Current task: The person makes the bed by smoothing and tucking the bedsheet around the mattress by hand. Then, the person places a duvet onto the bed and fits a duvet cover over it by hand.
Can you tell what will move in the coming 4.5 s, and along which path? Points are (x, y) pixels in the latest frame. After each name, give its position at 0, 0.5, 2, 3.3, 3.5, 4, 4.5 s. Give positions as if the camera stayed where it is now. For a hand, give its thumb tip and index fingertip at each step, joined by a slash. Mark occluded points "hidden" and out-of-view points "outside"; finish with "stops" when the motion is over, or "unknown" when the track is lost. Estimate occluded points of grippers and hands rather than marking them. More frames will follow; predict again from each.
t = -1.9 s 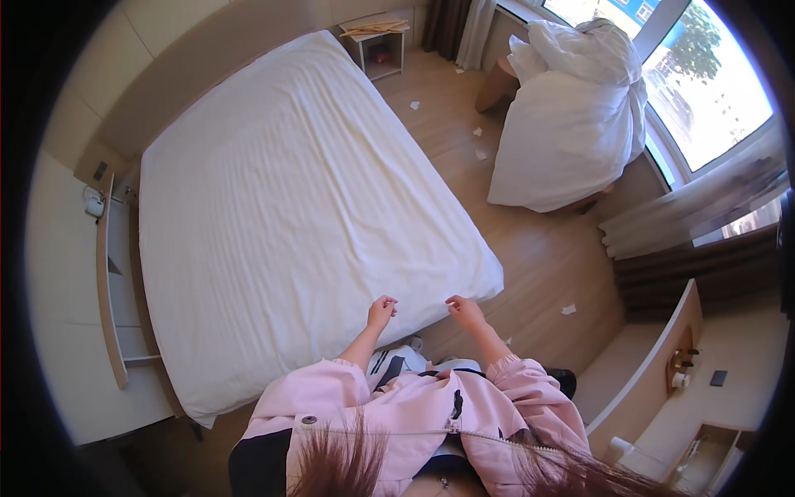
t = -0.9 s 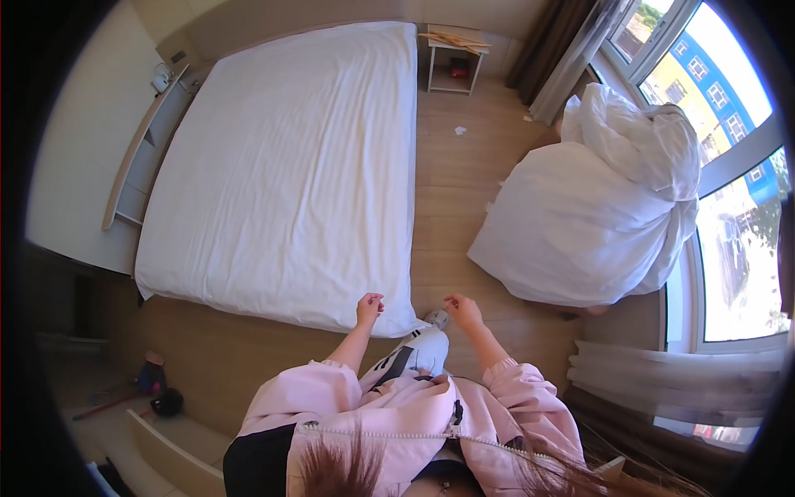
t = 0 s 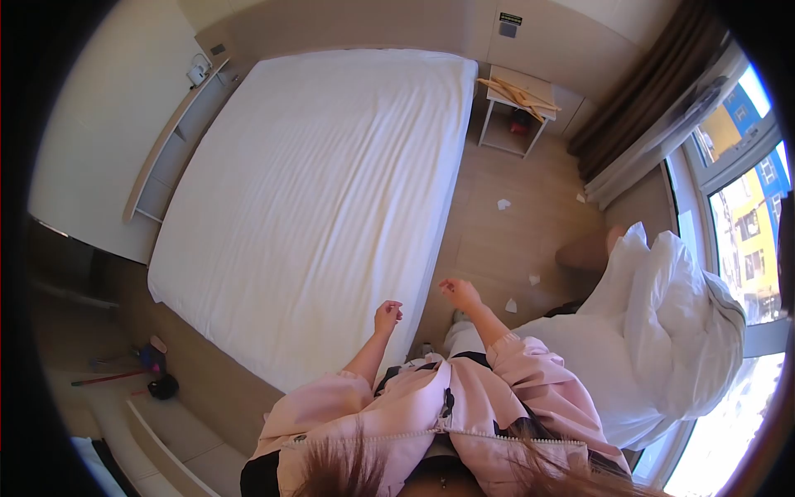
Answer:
white bedsheet: (320, 199) (320, 199) (320, 199) (389, 61) (390, 61) (390, 59) (387, 67)
left hand: (398, 304)/(401, 305) (449, 195)/(451, 196) (464, 92)/(465, 93) (443, 58)/(438, 61) (444, 59)/(431, 60) (449, 56)/(437, 58) (457, 50)/(453, 53)
right hand: (445, 288)/(443, 285) (491, 170)/(488, 170) (476, 71)/(475, 69) (458, 65)/(456, 59) (452, 68)/(449, 63) (433, 48)/(431, 53) (439, 57)/(439, 65)

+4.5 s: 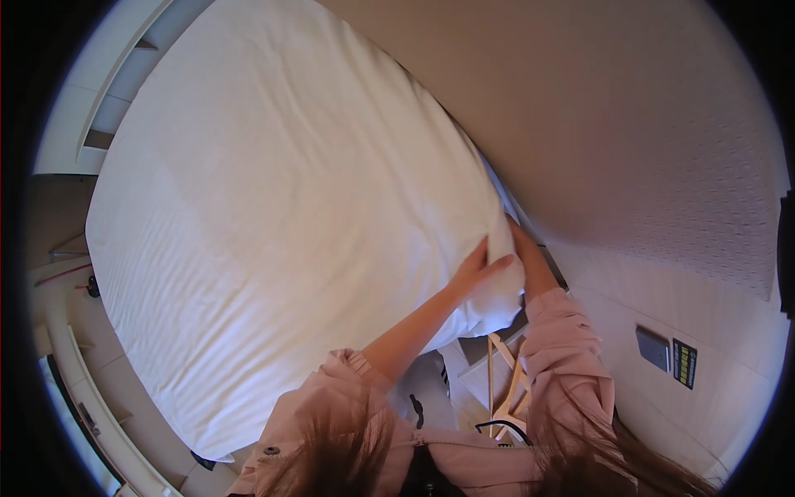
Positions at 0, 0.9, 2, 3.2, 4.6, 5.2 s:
white bedsheet: (273, 205) (306, 197) (287, 190) (261, 203) (190, 343) (190, 343)
left hand: (506, 262)/(498, 239) (527, 266)/(525, 243) (450, 214)/(453, 192) (395, 227)/(389, 200) (349, 431)/(341, 415) (308, 460)/(309, 453)
right hand: (467, 204)/(459, 210) (542, 260)/(543, 256) (468, 216)/(472, 194) (403, 229)/(398, 203) (375, 416)/(366, 407) (304, 458)/(302, 452)

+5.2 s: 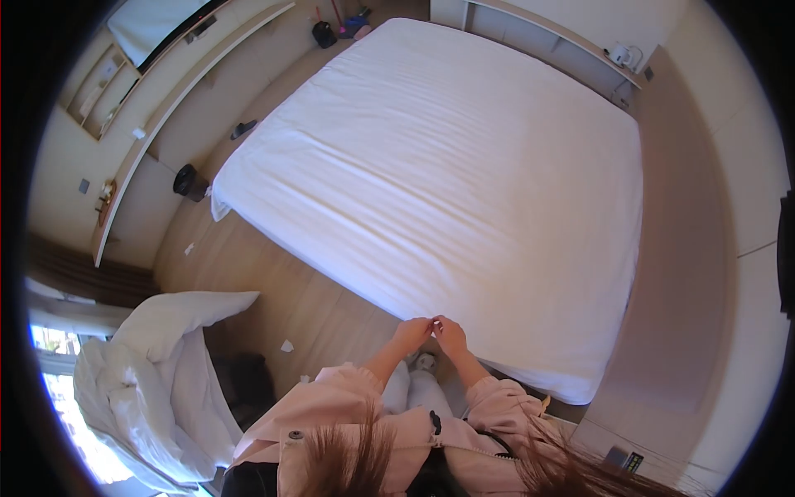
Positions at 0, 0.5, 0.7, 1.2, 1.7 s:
left hand: (430, 329)/(431, 326) (381, 321)/(385, 317) (338, 329)/(341, 321) (215, 368)/(214, 363) (141, 410)/(140, 407)
right hand: (435, 325)/(435, 321) (386, 318)/(384, 314) (341, 324)/(339, 320) (213, 363)/(212, 360) (163, 378)/(158, 372)

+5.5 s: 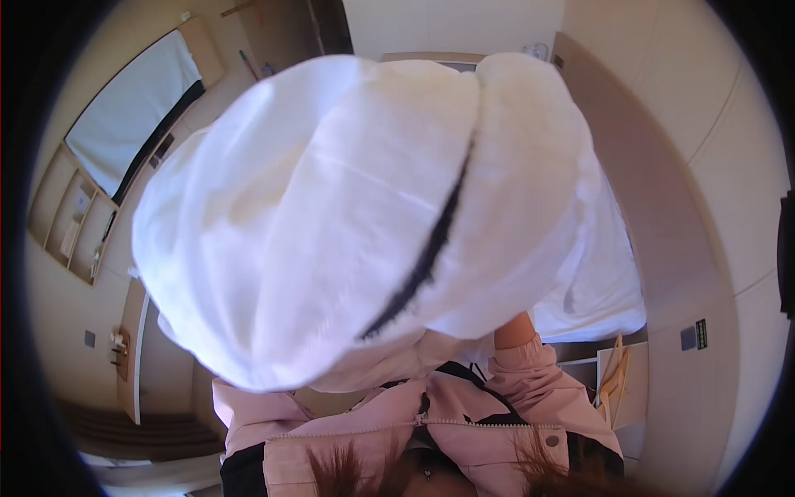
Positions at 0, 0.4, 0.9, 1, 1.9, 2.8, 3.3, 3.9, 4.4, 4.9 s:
white duvet: (373, 217) (441, 238) (420, 234) (417, 230) (431, 207) (472, 190) (447, 189) (468, 205) (499, 183) (510, 189)
white duvet cover with dark piping: (435, 242) (362, 215) (340, 249) (341, 249) (364, 229) (329, 210) (371, 206) (376, 230) stops
left hand: (316, 220)/(326, 216) (355, 221)/(365, 221) (361, 252)/(361, 258) (365, 251)/(372, 259) (399, 217)/(404, 219) (399, 183)/(415, 179) (440, 218)/(425, 191) (429, 298)/(416, 271) (511, 173)/(511, 176) (525, 205)/(524, 191)

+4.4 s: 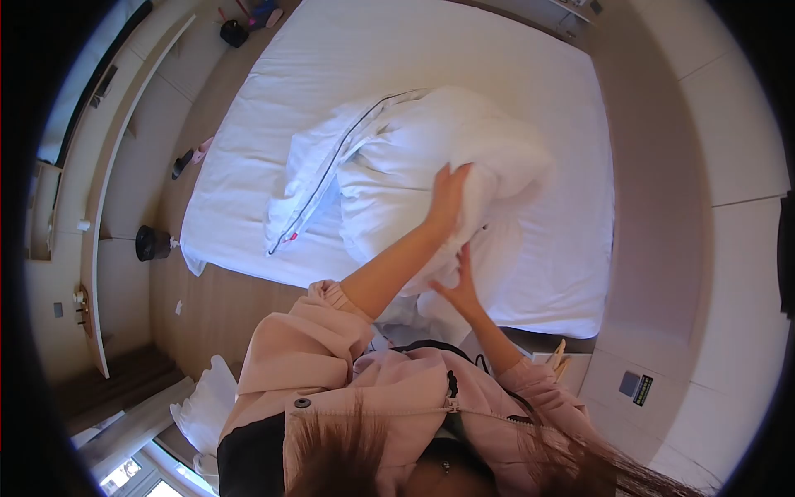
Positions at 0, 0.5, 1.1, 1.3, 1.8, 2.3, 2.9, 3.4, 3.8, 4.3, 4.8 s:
white duvet: (441, 186) (457, 193) (491, 202) (492, 207) (490, 201) (488, 190) (489, 195) (490, 189) (500, 202) (496, 203) (486, 203)
white duvet cover with dark piping: (317, 168) (317, 168) (382, 152) (394, 151) (375, 104) (393, 106) stops
left hand: (468, 170)/(471, 167) (474, 227)/(480, 204) (382, 214)/(350, 191) (377, 197)/(367, 180) (376, 51)/(373, 56) (427, 87)/(413, 81) (403, 228)/(397, 207) (461, 258)/(459, 247) (489, 305)/(494, 268) (431, 267)/(424, 264) (418, 276)/(405, 257)
right hand: (438, 272)/(463, 239) (471, 231)/(479, 222) (599, 227)/(596, 223) (591, 241)/(587, 240) (584, 250)/(581, 254) (555, 212)/(560, 214) (451, 264)/(465, 265) (511, 208)/(497, 201) (572, 223)/(560, 216) (520, 271)/(520, 267) (527, 274)/(525, 275)

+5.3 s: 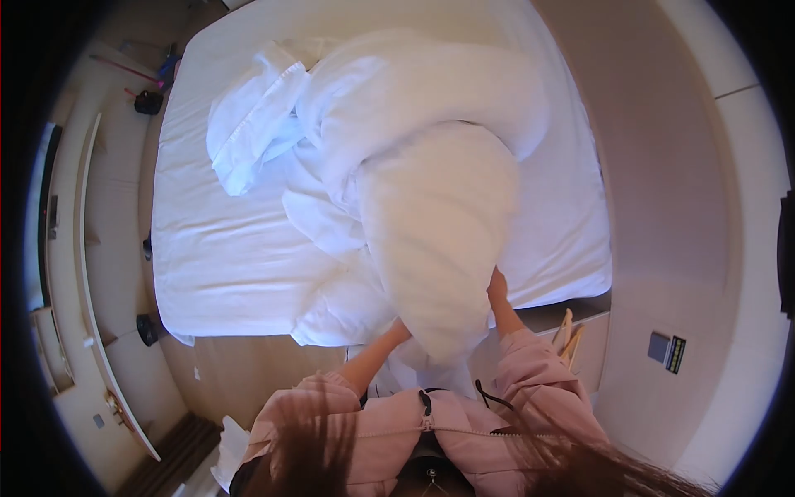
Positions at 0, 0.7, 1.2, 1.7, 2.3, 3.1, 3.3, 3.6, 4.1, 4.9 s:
white duvet: (422, 180) (474, 178) (463, 180) (448, 178) (445, 182) (468, 185) (492, 180) (542, 167) (482, 167) (514, 165)
left hand: (427, 312)/(425, 290) (569, 231)/(563, 221) (473, 258)/(463, 255) (413, 294)/(404, 291) (421, 292)/(404, 275) (481, 291)/(473, 293) (504, 277)/(500, 278) (550, 241)/(539, 236) (496, 281)/(489, 275) (573, 224)/(557, 196)
right hand: (481, 270)/(493, 262) (588, 221)/(574, 218) (555, 262)/(571, 237) (541, 257)/(557, 236) (533, 264)/(559, 256) (542, 265)/(538, 262) (548, 244)/(544, 234) (594, 189)/(585, 169) (548, 248)/(559, 236) (552, 262)/(555, 262)

